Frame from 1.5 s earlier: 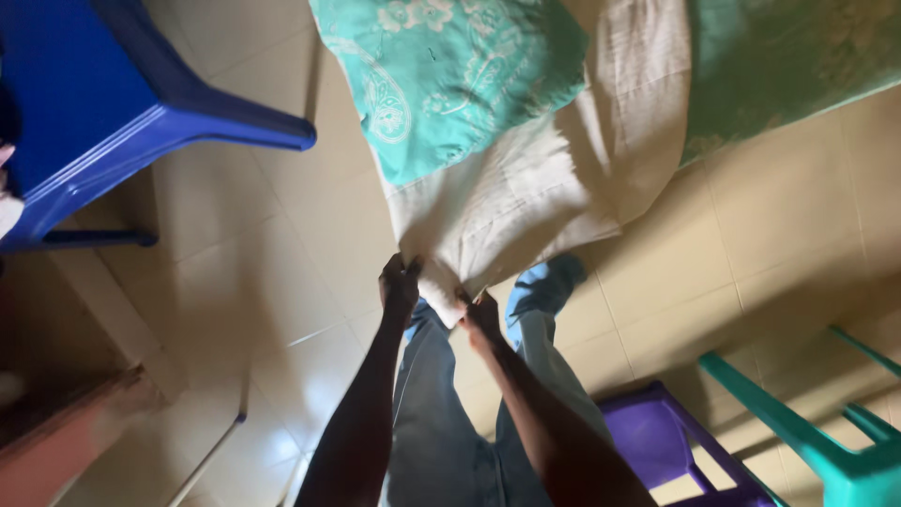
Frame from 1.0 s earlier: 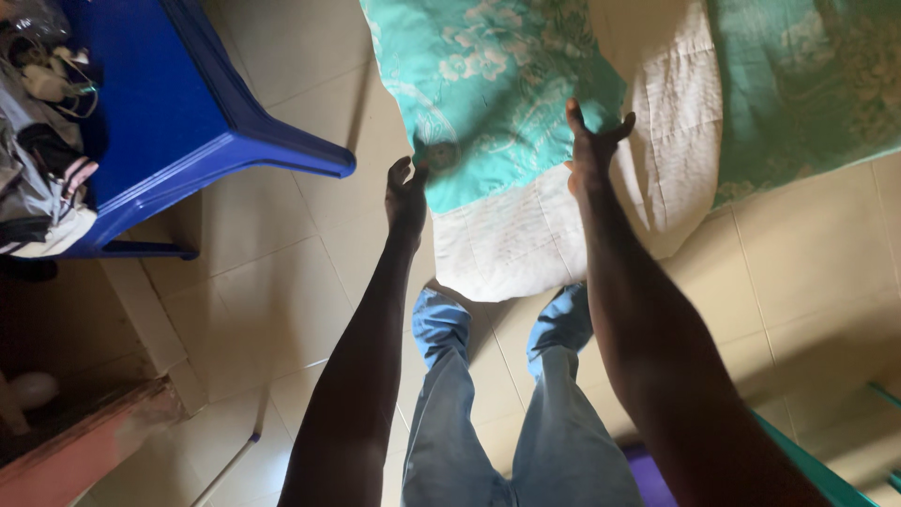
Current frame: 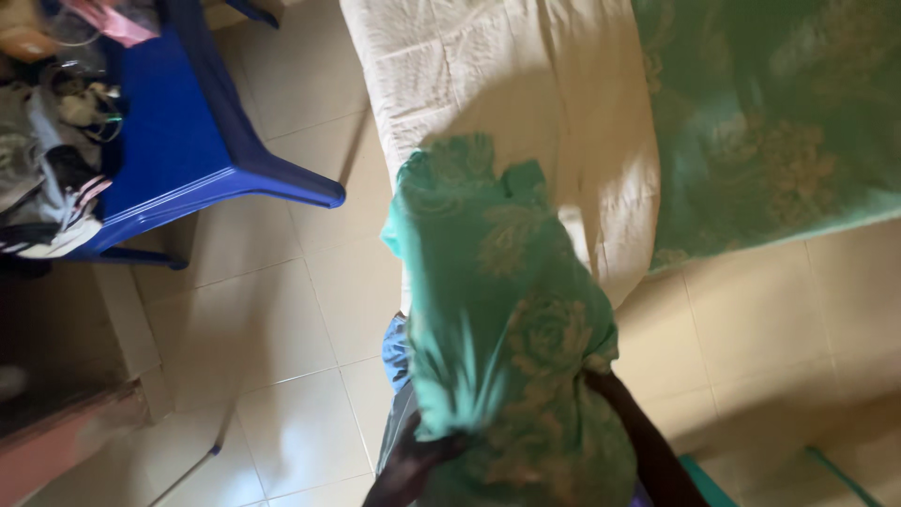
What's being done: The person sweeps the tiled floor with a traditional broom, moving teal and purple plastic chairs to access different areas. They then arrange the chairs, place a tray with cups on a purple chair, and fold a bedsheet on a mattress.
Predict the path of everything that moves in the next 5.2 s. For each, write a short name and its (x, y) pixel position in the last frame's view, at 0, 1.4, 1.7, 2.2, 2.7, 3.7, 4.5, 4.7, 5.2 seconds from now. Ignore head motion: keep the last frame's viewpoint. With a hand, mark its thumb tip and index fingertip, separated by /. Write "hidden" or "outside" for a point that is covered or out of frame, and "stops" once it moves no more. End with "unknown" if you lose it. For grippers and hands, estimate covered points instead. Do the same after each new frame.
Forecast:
teal floral pillow: (507, 338) (141, 147) stops
folded white quilted sheet: (521, 92) (521, 92) (521, 92) (521, 92) (516, 118) (496, 126) (511, 120) stops
left hand: (458, 442)/(440, 404) (143, 176)/(109, 165) (386, 204)/(388, 194) (573, 228)/(529, 210) (526, 253)/(500, 246) (563, 286)/(534, 261) (414, 171)/(394, 148) (417, 43)/(414, 13) outside
right hand: (569, 344)/(553, 326) (314, 223)/(320, 205) (540, 234)/(550, 224) (544, 296)/(571, 282) (606, 287)/(640, 268) (675, 267)/(680, 258) (542, 123)/(540, 114) (501, 52)/(493, 33) outside

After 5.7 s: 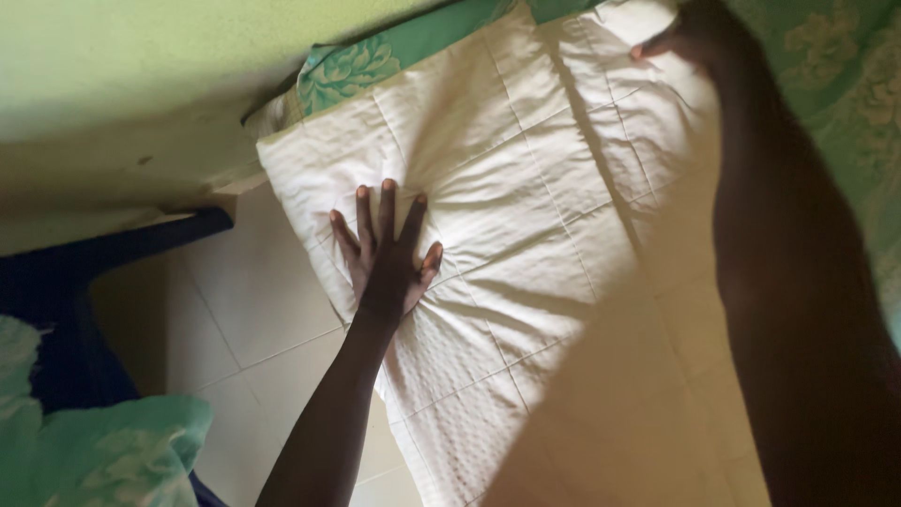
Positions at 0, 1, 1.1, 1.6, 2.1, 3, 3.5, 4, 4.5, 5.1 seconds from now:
teal floral pillow: (85, 458) (85, 458) (85, 458) (85, 458) (85, 458) outside (534, 386) (519, 396) stops
folded white quilted sheet: (563, 296) (669, 413) stops
left hand: (440, 244)/(421, 198) (444, 245)/(428, 196) (444, 246)/(427, 196) (255, 248)/(204, 219) outside outside outside/(391, 503) outside outside outside
right hand: (662, 40)/(674, 13) (474, 140)/(484, 94) (477, 219)/(487, 177) (518, 202)/(546, 150) outside outside (643, 433)/(648, 358) (538, 500)/(583, 439) outside outside

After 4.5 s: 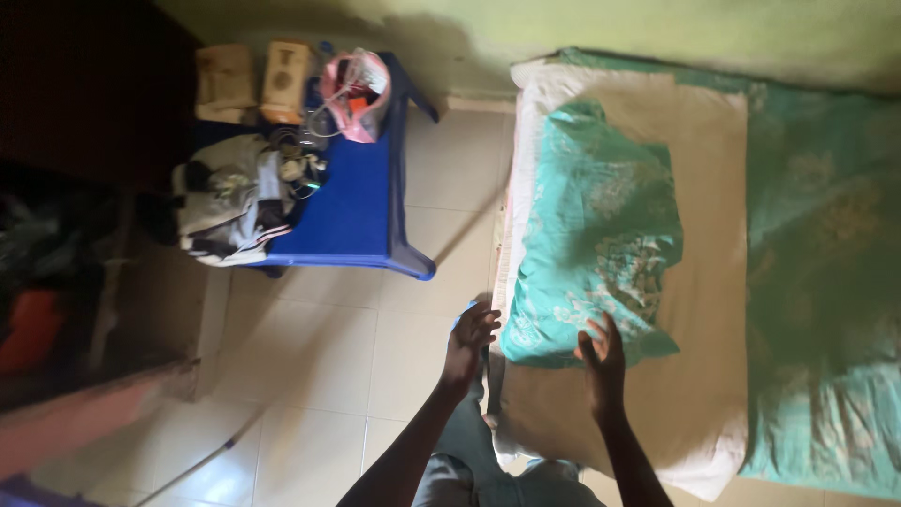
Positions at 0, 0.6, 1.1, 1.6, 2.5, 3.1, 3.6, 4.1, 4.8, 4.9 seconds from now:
left hand: (489, 324)/(488, 305) outside/(532, 480) outside outside outside outside outside outside outside outside
right hand: (583, 335)/(605, 314) (740, 487)/(723, 452) outside outside outside outside outside outside outside outside

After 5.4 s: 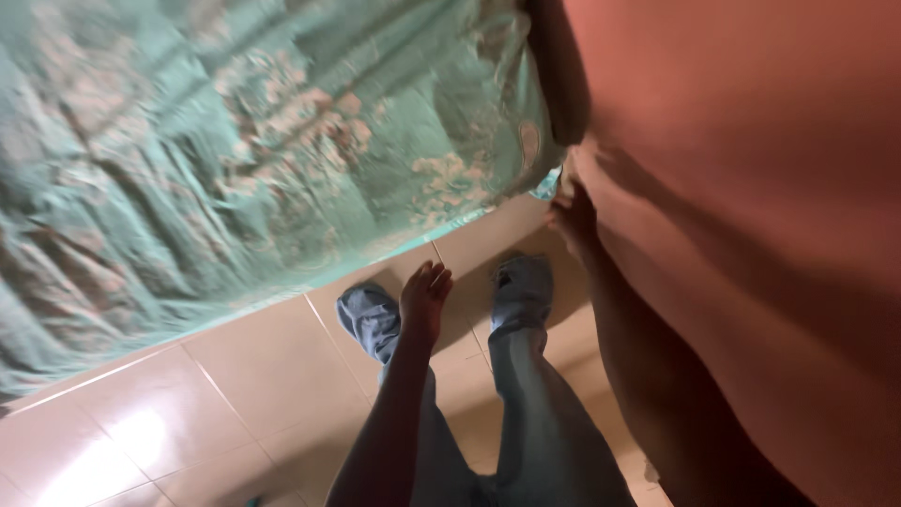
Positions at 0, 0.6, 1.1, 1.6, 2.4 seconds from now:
teal floral bedsheet: (253, 141) (253, 141) (310, 163) (281, 160) (281, 160)
left hand: (423, 271)/(431, 263) (470, 286)/(472, 288) (424, 239)/(429, 230) (420, 261)/(424, 256) (242, 354)/(275, 310)
right hand: (552, 205)/(561, 183) (575, 263)/(581, 256) (556, 187)/(547, 184) (561, 196)/(558, 201) (402, 272)/(381, 250)

